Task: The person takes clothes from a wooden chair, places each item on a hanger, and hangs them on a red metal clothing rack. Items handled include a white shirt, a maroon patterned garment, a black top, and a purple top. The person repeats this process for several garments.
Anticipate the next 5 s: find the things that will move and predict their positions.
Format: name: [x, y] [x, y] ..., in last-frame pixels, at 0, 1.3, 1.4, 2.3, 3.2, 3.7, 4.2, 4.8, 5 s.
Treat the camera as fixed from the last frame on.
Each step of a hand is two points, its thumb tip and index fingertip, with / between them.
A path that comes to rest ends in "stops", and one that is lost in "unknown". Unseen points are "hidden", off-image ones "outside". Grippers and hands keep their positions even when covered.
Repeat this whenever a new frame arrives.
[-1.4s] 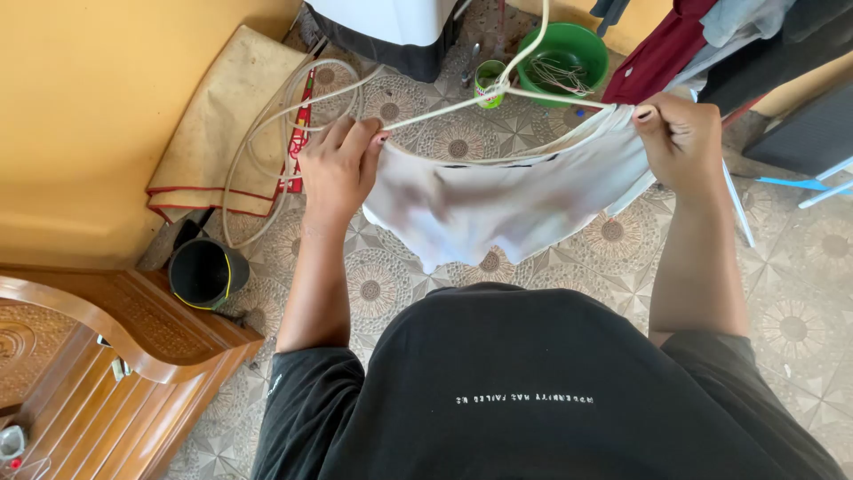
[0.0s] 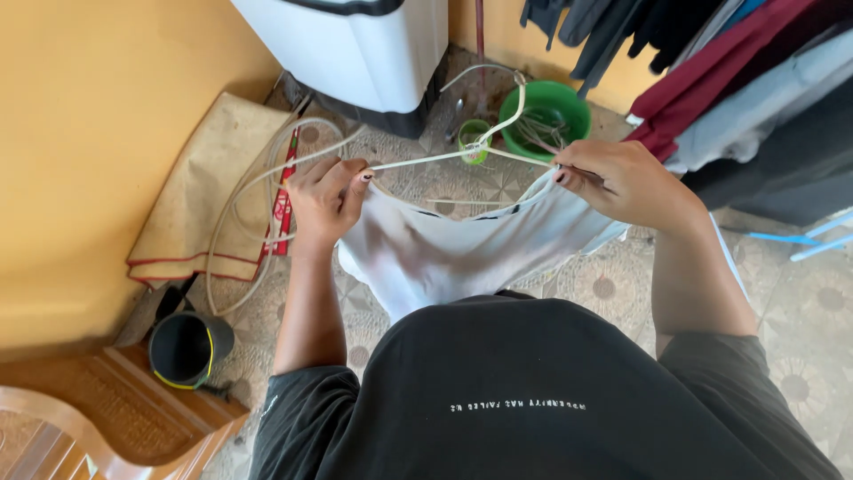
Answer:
white shirt: [473, 251] outside outside outside outside outside stops
cream hanger: [480, 153] outside outside outside outside hidden hidden hidden hidden
left hand: [366, 173]/[365, 171] outside outside outside outside outside outside outside outside
right hand: [551, 173]/[557, 178] [671, 47]/[673, 23] [665, 33]/[670, 9] outside outside outside outside outside outside

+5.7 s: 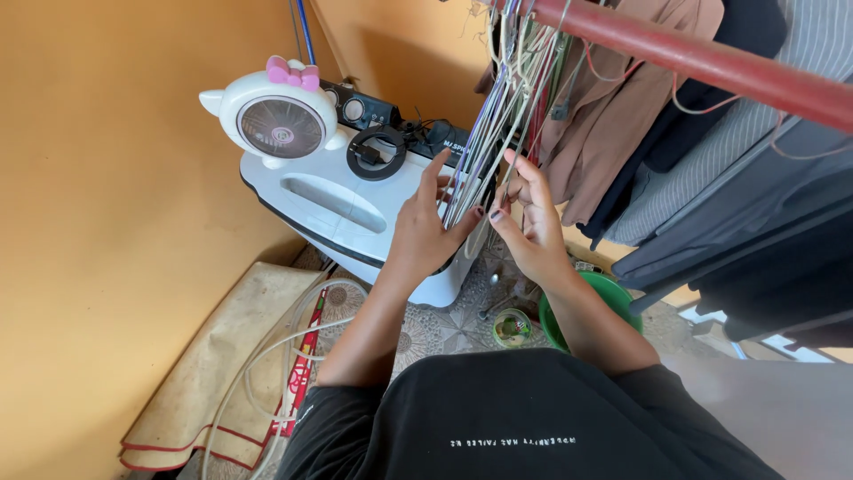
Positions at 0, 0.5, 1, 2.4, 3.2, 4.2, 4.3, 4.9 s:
thin metal wire hanger: hidden [525, 124] [536, 129] [547, 137] [560, 126] [566, 101] [567, 101] [569, 108]
bunch of cream hangers: [496, 133] [502, 140] [508, 127] [526, 159] [531, 161] [518, 147] [520, 140] [520, 138]
purple hanger: [477, 127] [484, 128] [482, 123] [479, 113] [489, 106] [479, 101] [482, 102] [470, 88]
left hand: [477, 210]/[444, 152] [485, 212]/[471, 159] [467, 195]/[461, 162] [458, 167]/[460, 150] [463, 168]/[476, 148] [447, 169]/[466, 141] [451, 173]/[469, 144] [468, 168]/[469, 157]
right hand: [494, 210]/[510, 153] [501, 197]/[511, 160] [513, 203]/[519, 167] [521, 196]/[536, 147] [525, 197]/[550, 145] [504, 187]/[538, 133] stops

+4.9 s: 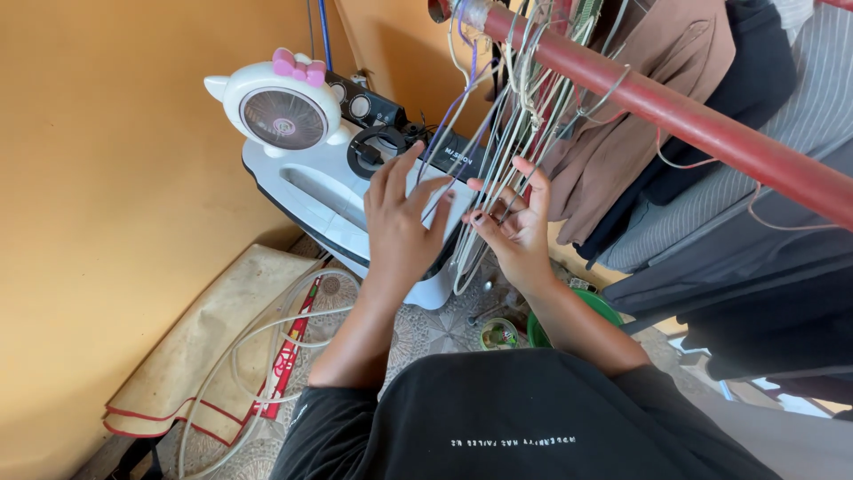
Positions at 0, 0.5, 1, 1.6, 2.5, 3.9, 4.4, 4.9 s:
thin metal wire hanger: [553, 144] [555, 152] [557, 159] [556, 159] [552, 190] outside outside outside
purple hanger: [450, 117] [440, 127] [440, 127] [451, 126] [424, 141] hidden hidden hidden
left hand: [447, 192]/[449, 182] [476, 215]/[479, 224] [446, 203]/[450, 224] [429, 200]/[447, 207] [496, 229]/[484, 190] outside outside outside
right hand: [476, 216]/[518, 162] [485, 216]/[533, 156] [486, 221]/[544, 156] [484, 228]/[538, 156] [501, 269]/[527, 218] outside outside outside

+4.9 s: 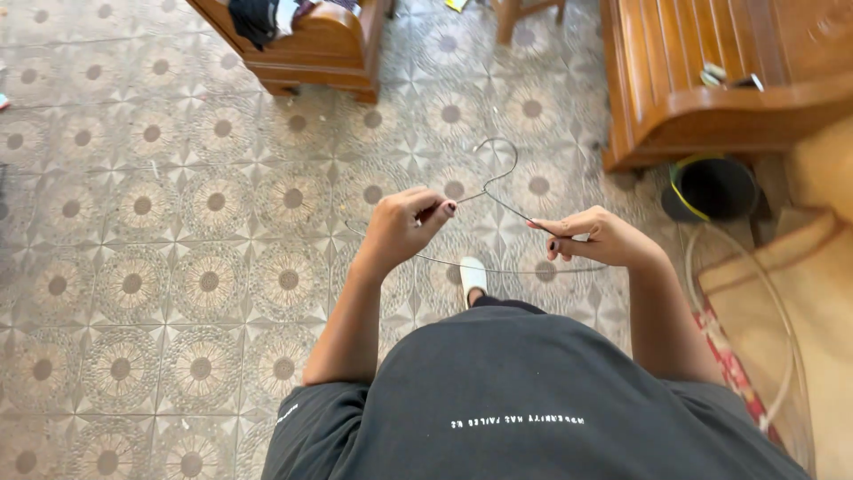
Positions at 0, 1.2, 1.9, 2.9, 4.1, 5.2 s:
thin metal wire hanger: [490, 224] [211, 8] outside outside outside outside
white shirt with black collar: [283, 16] [283, 16] [283, 16] [282, 5] outside outside
left hand: [451, 205]/[444, 214] [192, 20]/[196, 27] outside [314, 21]/[313, 13] outside outside
right hand: [555, 246]/[536, 225] outside outside outside outside outside

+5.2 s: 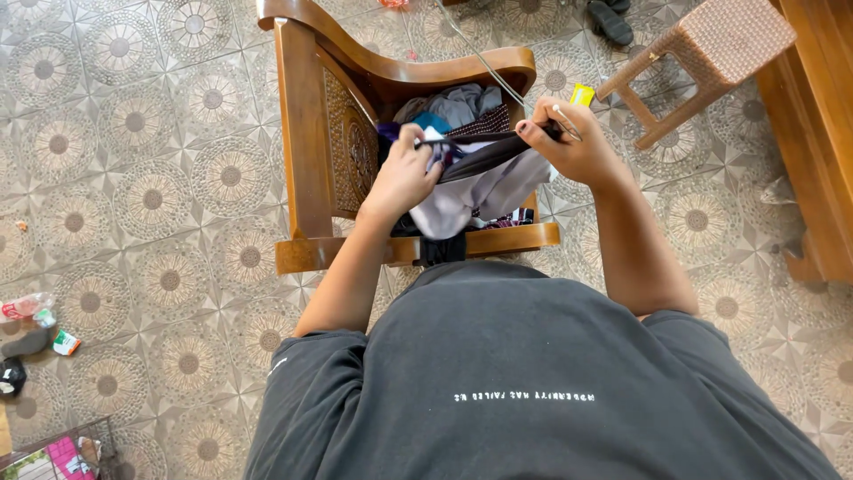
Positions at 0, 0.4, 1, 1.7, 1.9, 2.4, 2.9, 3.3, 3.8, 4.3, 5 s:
thin metal wire hanger: [522, 104] [571, 119] [551, 145] [564, 152] [530, 153] [558, 148] [810, 252] outside outside outside outside
white shirt with black collar: [477, 180] [454, 156] [459, 172] [486, 179] [496, 184] [518, 190] [702, 283] outside outside outside outside
left hand: [440, 163]/[428, 159] [407, 138]/[421, 101] [456, 167]/[473, 93] [396, 138]/[432, 137] [409, 135]/[443, 130] [487, 149]/[486, 137] [676, 205]/[675, 201] [841, 320]/[838, 317] outside outside outside
right hand: [523, 124]/[550, 139] [569, 128]/[573, 141] [610, 138]/[598, 152] [577, 131]/[570, 146] [549, 134]/[545, 155] [575, 135]/[573, 157] [777, 326]/[824, 327] outside outside outside outside

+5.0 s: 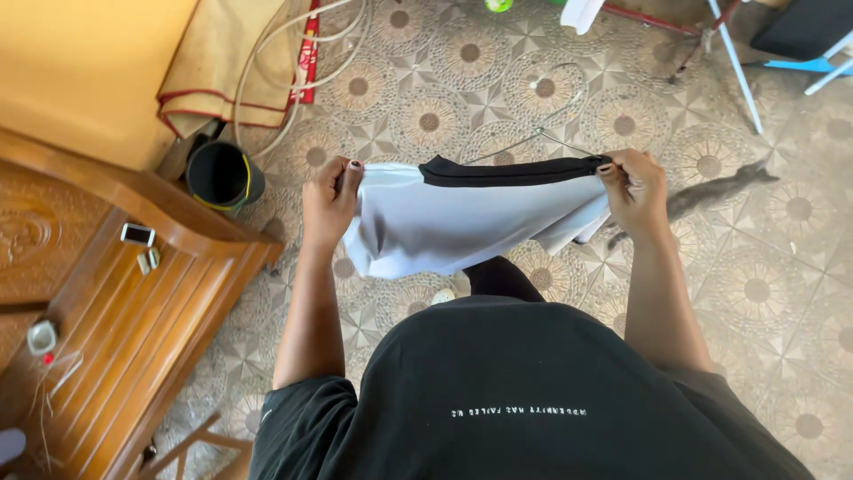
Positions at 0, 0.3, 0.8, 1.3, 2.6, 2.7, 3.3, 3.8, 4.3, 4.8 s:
thin metal wire hanger: [536, 137] [541, 51] outside outside outside outside outside outside hidden hidden
white shirt with black collar: [473, 213] [514, 134] outside outside outside outside outside outside stops
left hand: [347, 162]/[357, 182] [447, 86]/[447, 75] outside outside outside outside outside outside outside outside
right hand: [602, 162]/[599, 168] [616, 85]/[617, 90] outside outside outside outside outside outside outside outside

